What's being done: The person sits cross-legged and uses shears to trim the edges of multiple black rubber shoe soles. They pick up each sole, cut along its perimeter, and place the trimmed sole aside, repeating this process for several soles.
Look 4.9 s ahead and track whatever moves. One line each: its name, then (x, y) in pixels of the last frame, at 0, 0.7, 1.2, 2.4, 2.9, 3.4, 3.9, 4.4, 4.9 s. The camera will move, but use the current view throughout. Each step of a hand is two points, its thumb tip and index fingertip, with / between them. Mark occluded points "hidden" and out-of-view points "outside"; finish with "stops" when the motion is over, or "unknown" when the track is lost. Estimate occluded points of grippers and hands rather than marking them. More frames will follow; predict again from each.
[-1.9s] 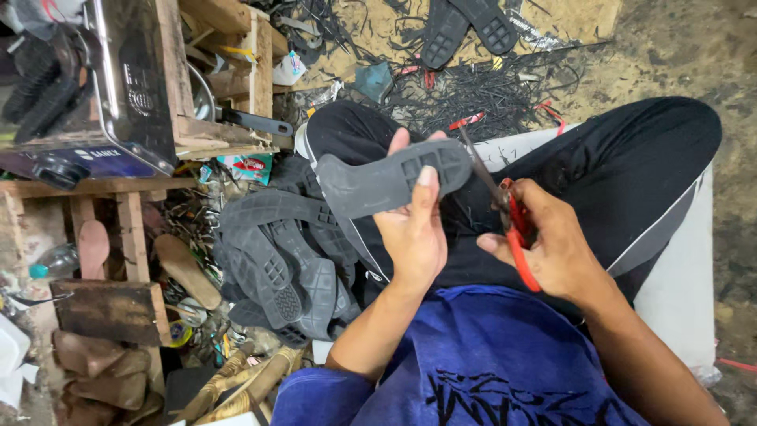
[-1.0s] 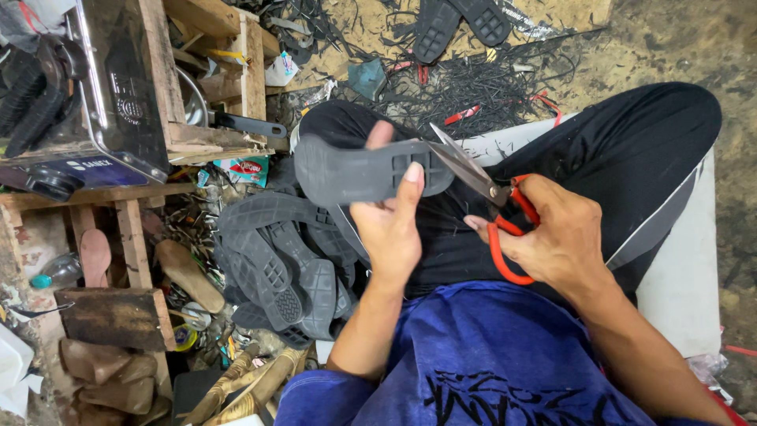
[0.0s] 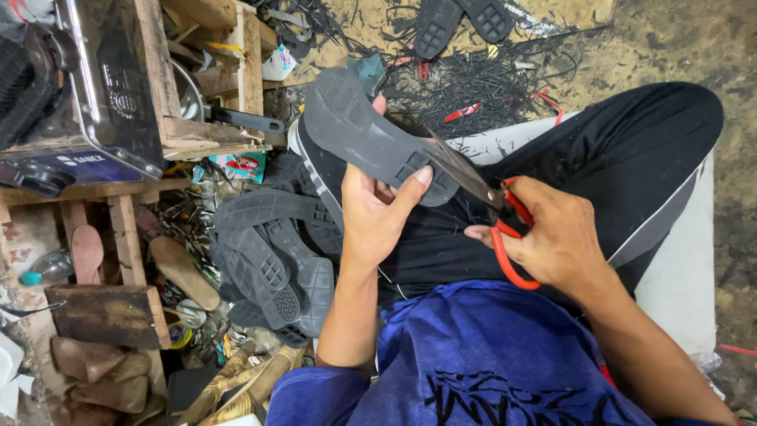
red-handled shears: (497, 199) (498, 204) (500, 209) (515, 199) (570, 141) (592, 128) (570, 122) (586, 121) (519, 191)
black rubber shoe sole: (376, 142) (386, 142) (379, 126) (382, 138) (274, 234) stops
black rubber shoe sole: (486, 14) (486, 14) (486, 14) (486, 14) (486, 14) (486, 14) outside (511, 113) (456, 203)
left hand: (428, 174)/(380, 104) (436, 190)/(403, 125) (417, 175)/(398, 141) (402, 185)/(384, 146) (265, 207)/(228, 187) (479, 11)/outside (489, 25)/outside (436, 47)/(430, 17) (436, 158)/(437, 136)
right hand: (471, 237)/(511, 202) (477, 238)/(524, 225) (483, 239)/(517, 214) (498, 219)/(522, 219) (549, 155)/(573, 161) (567, 136)/(591, 135) (550, 125)/(575, 121) (560, 128)/(573, 130) (495, 221)/(536, 185)

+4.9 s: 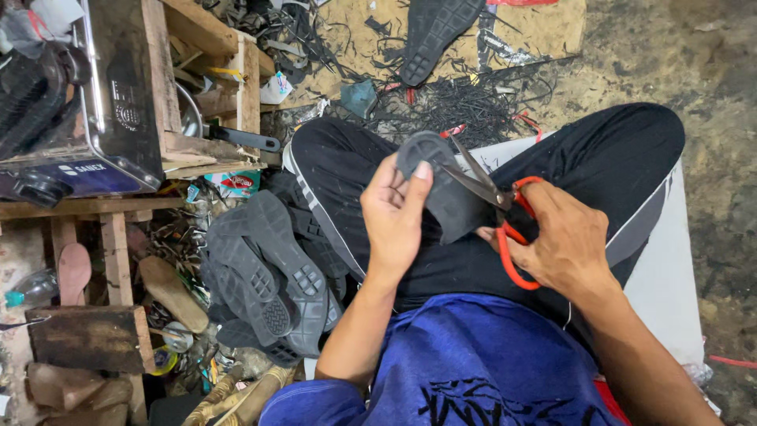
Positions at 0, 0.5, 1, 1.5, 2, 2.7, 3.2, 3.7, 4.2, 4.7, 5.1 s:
red-handled shears: (503, 201) (517, 204) (520, 211) (522, 227) (556, 197) (497, 211) (492, 205) (492, 223) (486, 206) stops
black rubber shoe sole: (440, 187) (414, 221) (409, 231) (401, 244) (389, 204) (348, 144) (369, 150) (381, 152) (386, 145) (387, 154) (375, 163)
left hand: (424, 170)/(425, 150) (424, 188)/(428, 168) (425, 210)/(432, 195) (429, 234)/(432, 226) (418, 179)/(395, 188) (426, 180)/(358, 126) (430, 194)/(368, 128) (401, 176)/(387, 131) (435, 197)/(408, 152) (409, 182)/(386, 148) (392, 171)/(363, 144)
right hand: (482, 231)/(518, 195) (501, 240)/(544, 208) (515, 248)/(552, 203) (524, 268)/(554, 219) (541, 231)/(574, 209) (480, 243)/(514, 203) (472, 238)/(514, 209) (480, 257)/(513, 239) (472, 242)/(511, 208) (476, 246)/(509, 213) (470, 247)/(504, 221)

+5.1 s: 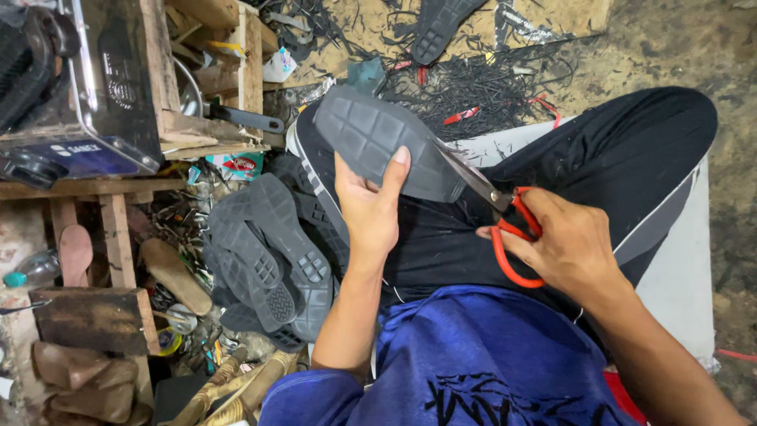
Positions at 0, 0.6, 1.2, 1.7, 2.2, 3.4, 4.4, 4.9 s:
red-handled shears: (499, 201) (499, 195) (506, 201) (501, 198) (512, 197) (519, 221) (506, 212) (492, 204)
black rubber shoe sole: (390, 148) (425, 171) (429, 189) (428, 193) (440, 209) (407, 240) (360, 150) (386, 173)
left hand: (403, 155)/(373, 126) (435, 174)/(416, 143) (439, 189)/(421, 139) (440, 197)/(422, 140) (450, 216)/(446, 158) (410, 249)/(435, 193) (419, 174)/(387, 121) (421, 179)/(376, 135)
right hand: (482, 237)/(519, 210) (479, 233)/(520, 198) (486, 239)/(521, 213) (479, 238)/(515, 201) (490, 233)/(534, 213) (511, 264)/(549, 218) (498, 246)/(525, 220) (474, 243)/(508, 201)

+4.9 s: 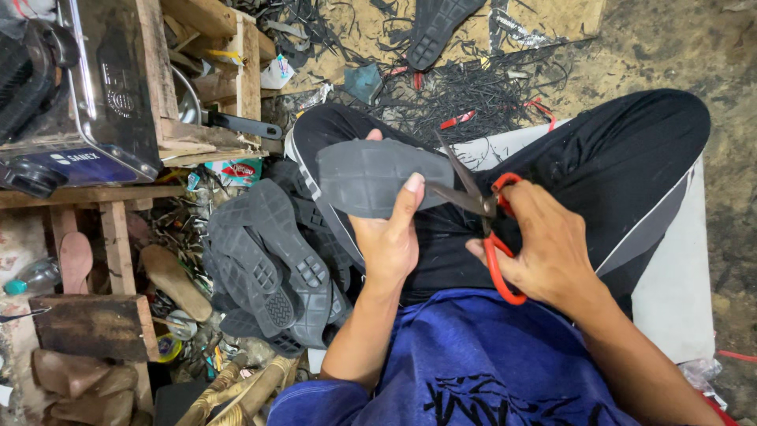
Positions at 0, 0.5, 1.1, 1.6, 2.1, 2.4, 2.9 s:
red-handled shears: (488, 207) (486, 212) (487, 215) (485, 214) (493, 207) (526, 186) (592, 138)
black rubber shoe sole: (381, 178) (379, 173) (382, 163) (384, 161) (340, 196) (258, 237) (258, 237)
left hand: (417, 183)/(372, 140) (414, 185)/(378, 139) (418, 188)/(394, 161) (416, 188)/(402, 164) (355, 216)/(337, 176) (281, 220)/(241, 201) outside
right hand: (471, 246)/(503, 204) (467, 250)/(499, 214) (466, 254)/(498, 222) (467, 253)/(495, 218) (478, 240)/(514, 228) (511, 209)/(527, 206) (568, 147)/(587, 149)

